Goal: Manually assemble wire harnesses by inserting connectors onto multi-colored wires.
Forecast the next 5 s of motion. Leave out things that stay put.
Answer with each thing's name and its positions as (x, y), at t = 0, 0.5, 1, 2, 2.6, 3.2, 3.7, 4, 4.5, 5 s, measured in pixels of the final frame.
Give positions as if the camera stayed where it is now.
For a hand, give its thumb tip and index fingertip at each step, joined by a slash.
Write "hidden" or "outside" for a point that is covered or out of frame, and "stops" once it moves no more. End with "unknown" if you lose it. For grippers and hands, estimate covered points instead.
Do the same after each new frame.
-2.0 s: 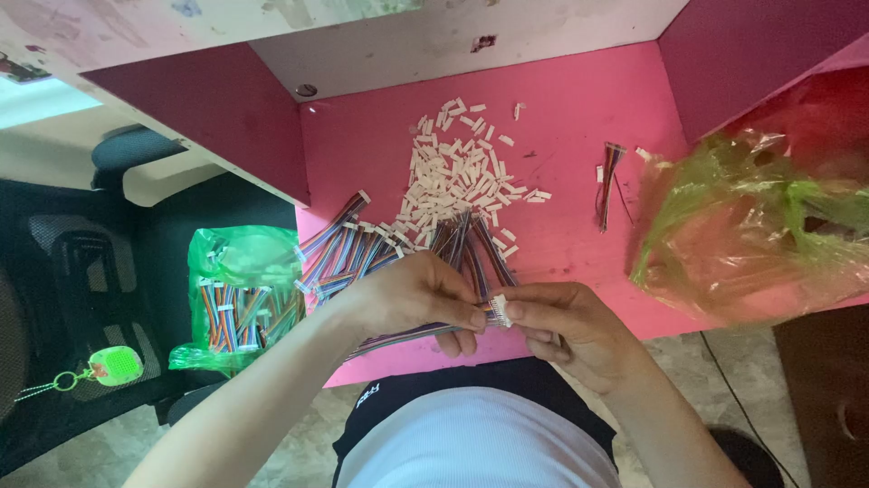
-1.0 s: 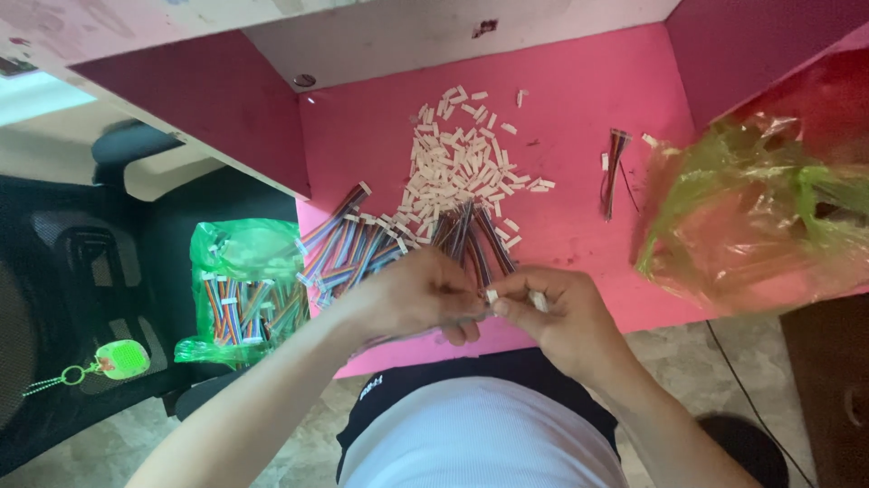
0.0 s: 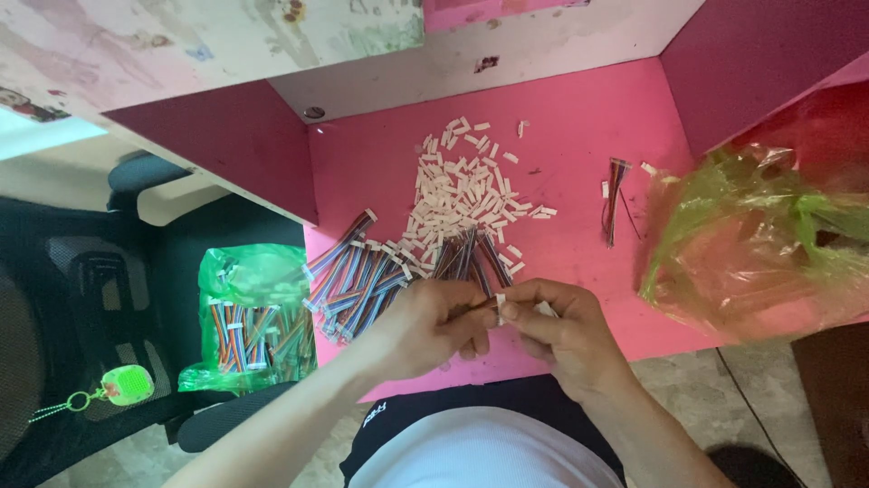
multi-colored wire bundle: (468, 309) (425, 323) (403, 293) hidden hidden hidden hidden hidden hidden hidden
multi-colored wire bundle: (496, 263) (496, 263) (502, 276) (471, 263) (468, 343) (474, 344) (461, 337) (456, 356) (455, 358) (446, 348)
white plastic connector: (501, 308) (457, 289) hidden hidden hidden hidden hidden hidden hidden hidden
white plastic connector: hidden hidden hidden hidden hidden hidden (544, 285) (525, 293) (512, 318) (523, 321)
handful of white connectors: (546, 310) hidden hidden hidden hidden (563, 286) (554, 321) hidden hidden hidden
left hand: (493, 319)/(484, 335) (446, 301)/(451, 303) (428, 278)/(428, 270) (461, 218)/(482, 227) (512, 291)/(517, 298) (514, 292)/(519, 304) (497, 284)/(507, 293) (499, 319)/(509, 325) (505, 338)/(510, 347) (502, 334)/(501, 344)
right hand: (508, 310)/(503, 305) (505, 308)/(504, 317) (504, 313)/(511, 311) (501, 331)/(496, 341) (533, 262)/(525, 287) (525, 274)/(509, 273) (538, 292)/(516, 264) (527, 305)/(514, 306) (531, 340)/(506, 333) (543, 326)/(523, 314)

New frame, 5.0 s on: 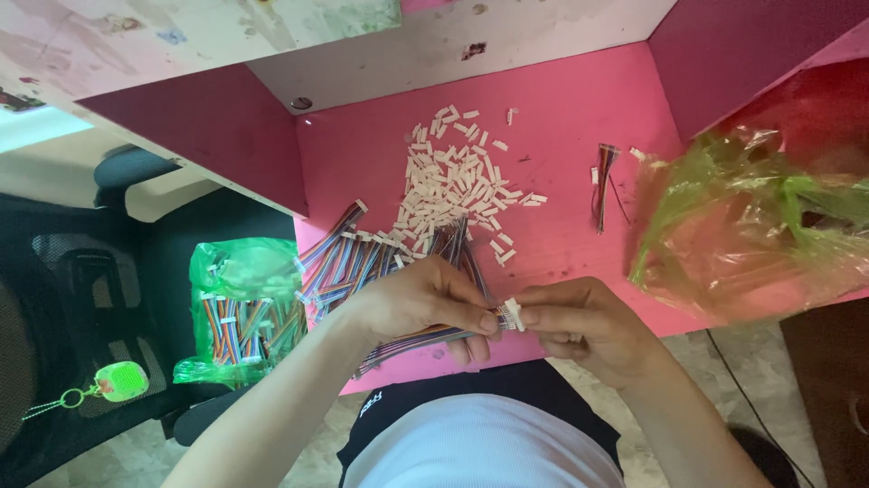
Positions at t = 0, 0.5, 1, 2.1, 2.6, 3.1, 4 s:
multi-colored wire bundle: (425, 338) (424, 335) (425, 330) (472, 313) (466, 295) (461, 294) (450, 295)
white plastic connector: (515, 313) (517, 311) (518, 308) (509, 305) (506, 296) (502, 292) (476, 292)
handful of white connectors: hidden (575, 332) hidden (555, 308) (550, 301) hidden hidden
left hand: (492, 325)/(492, 336) (494, 320)/(496, 332) (496, 317)/(497, 329) (487, 310)/(485, 326) (488, 307)/(478, 319) (478, 305)/(471, 311) (462, 302)/(459, 306)
right hand: (534, 317)/(514, 305) (534, 311)/(515, 305) (535, 308)/(517, 299) (511, 314)/(508, 308) (513, 299)/(507, 294) (509, 300)/(506, 289) (486, 297)/(477, 289)

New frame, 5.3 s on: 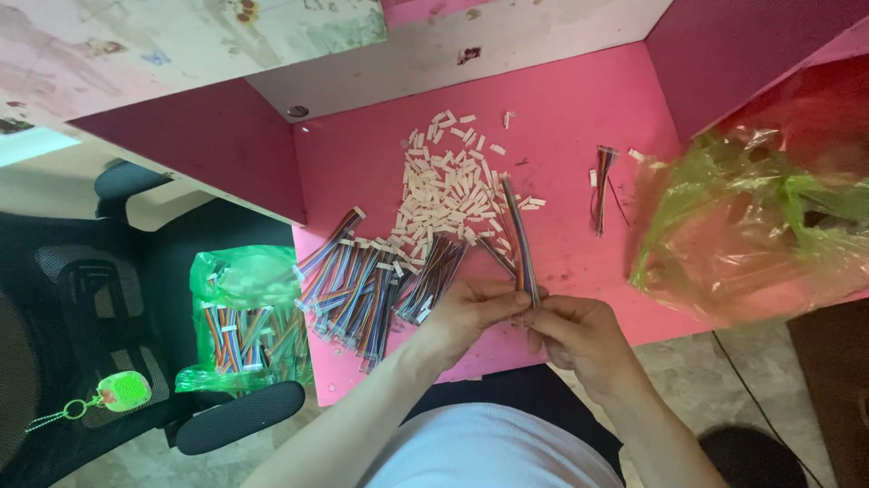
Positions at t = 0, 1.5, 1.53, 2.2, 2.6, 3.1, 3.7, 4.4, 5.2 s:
multi-colored wire bundle: (520, 247) (474, 342) (472, 341) (446, 325) (435, 354) (427, 355) (446, 377) (428, 348) (425, 344)
white plastic connector: hidden hidden hidden hidden (512, 288) (520, 325) (526, 346) (517, 323) (515, 319)
handful of white connectors: hidden hidden hidden (535, 299) (548, 322) (548, 318) (555, 330) (564, 344) hidden
left hand: (524, 300)/(540, 297) (516, 286)/(526, 291) (516, 287)/(526, 291) (487, 279)/(495, 289) (495, 319)/(504, 328) (487, 334)/(490, 346) (509, 359)/(517, 370) (494, 339)/(490, 353) (497, 334)/(492, 346)
right hand: (534, 316)/(530, 329) (540, 248)/(532, 283) (537, 247)/(533, 285) (537, 277)/(511, 248) (531, 294)/(511, 278) (513, 346)/(508, 322) (517, 319)/(485, 294) (535, 323)/(515, 318) (531, 319)/(514, 311)

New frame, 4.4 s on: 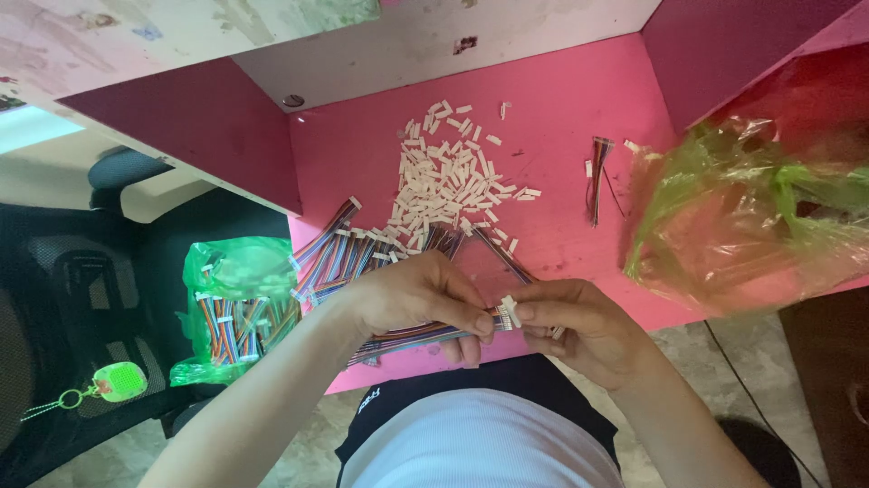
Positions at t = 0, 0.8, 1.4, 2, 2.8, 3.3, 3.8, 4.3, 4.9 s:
multi-colored wire bundle: (421, 336) (421, 333) (424, 335) (427, 334) (432, 343) (478, 293) (475, 281) (463, 286) (467, 290)
white plastic connector: (511, 312) (509, 308) (510, 305) (504, 295) (503, 308) (510, 291) (511, 278) stops
handful of white connectors: (557, 332) hidden hidden (552, 303) (548, 313) (549, 292) (555, 319) (555, 319) (547, 289)
left hand: (487, 326)/(484, 340) (491, 321)/(485, 334) (492, 323)/(487, 333) (494, 314)/(489, 326) (488, 315)/(480, 333) (493, 303)/(476, 324) (486, 293)/(482, 293) (475, 308)/(466, 300) (480, 306)/(472, 301)
right hand: (529, 312)/(508, 306) (525, 307)/(508, 300) (522, 309)/(507, 300) (504, 305)/(500, 294) (503, 312)/(498, 307) (513, 296)/(505, 286) (516, 283)/(508, 279) stops

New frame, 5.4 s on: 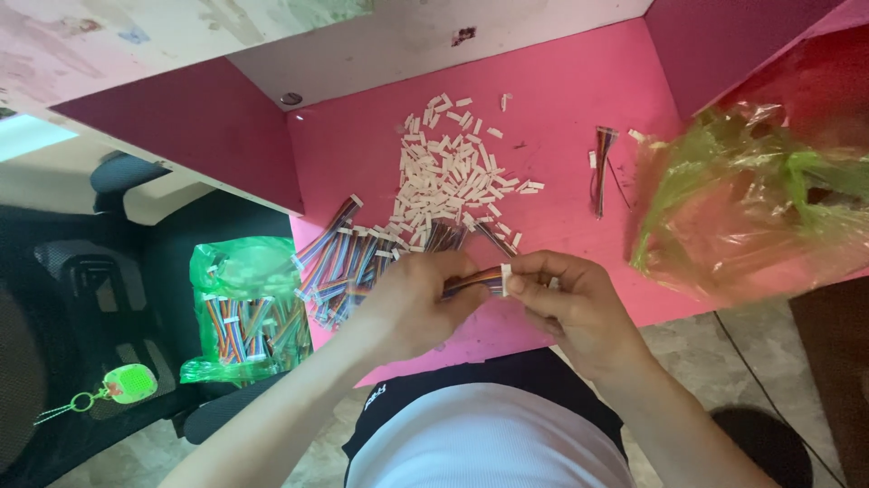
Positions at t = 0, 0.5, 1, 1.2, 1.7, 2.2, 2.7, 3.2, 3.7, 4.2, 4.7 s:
multi-colored wire bundle: (458, 285) (453, 289) (375, 311) (364, 292) (364, 292) (364, 292) (364, 292) (364, 292) (364, 292) (364, 292) hidden
multi-colored wire bundle: (500, 241) (500, 241) (511, 256) (504, 249) (485, 224) (441, 254) (443, 338) (431, 321) (414, 341) (420, 354) (408, 336)
white plastic connector: (506, 279) (489, 282) (380, 258) (371, 261) stops
white plastic connector: hidden hidden hidden hidden hidden hidden hidden hidden (504, 288) (516, 333) (507, 311)
handful of white connectors: (554, 285) hidden hidden hidden hidden hidden hidden hidden (529, 290) (538, 336) (549, 328)
left hand: (479, 296)/(467, 291) (467, 302)/(469, 303) (381, 262)/(374, 251) (472, 288)/(483, 283) (495, 295)/(511, 281) (438, 220)/(462, 226) (497, 289)/(506, 297) (483, 275)/(501, 285) (482, 313)/(491, 323) (495, 342)/(505, 352) (484, 323)/(485, 335)
right hand: (514, 286)/(508, 277) (510, 287)/(502, 282) (525, 288)/(541, 289) (530, 285)/(530, 298) (507, 291)/(501, 305) (492, 322)/(490, 334) (506, 255)/(498, 282) (514, 258)/(501, 266) (518, 293)/(497, 269) (513, 318)/(489, 297) (526, 305)/(507, 304)

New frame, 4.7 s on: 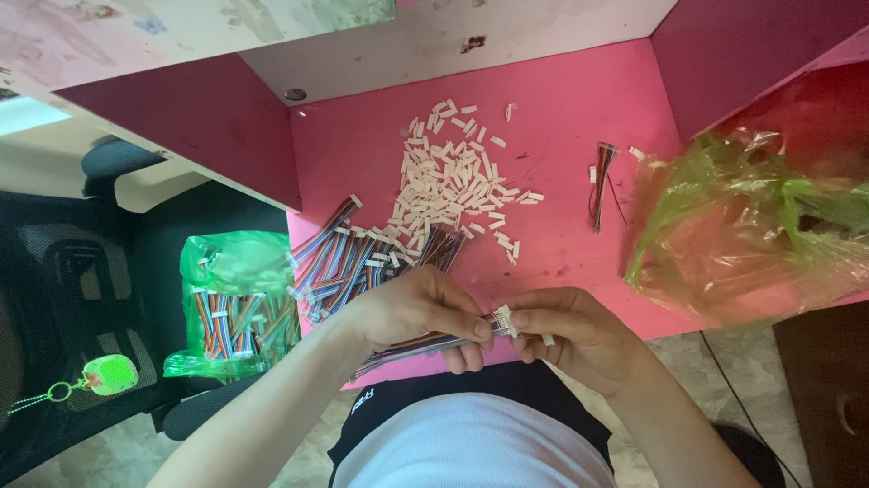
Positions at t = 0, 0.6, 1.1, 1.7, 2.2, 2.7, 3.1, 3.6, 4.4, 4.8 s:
multi-colored wire bundle: (424, 346) (423, 341) (421, 339) (432, 338) (441, 341) (430, 325) (449, 323) (439, 334) (468, 294) (466, 296)
white plastic connector: (506, 320) (507, 315) (503, 311) (504, 307) (494, 314) (503, 299) (508, 300) (507, 303) (500, 290) (497, 289)
handful of white connectors: (547, 339) (547, 335) hidden hidden (538, 320) (546, 301) hidden hidden (545, 293) hidden
left hand: (486, 332)/(485, 344) (487, 329)/(487, 339) (487, 326)/(482, 338) (493, 322)/(485, 335) (476, 325)/(473, 344) (476, 296)/(476, 304) (479, 289)/(470, 295) (480, 294)/(471, 298) (484, 306)/(474, 321) (488, 301)/(476, 306)
right hand: (525, 316)/(507, 313) (526, 312)/(504, 308) (520, 308)/(506, 304) (515, 309)/(506, 304) (499, 321)/(493, 313) (511, 302)/(502, 295) (517, 301)/(506, 293) (518, 302)/(502, 293) (508, 293)/(503, 288) (507, 290)/(501, 286)

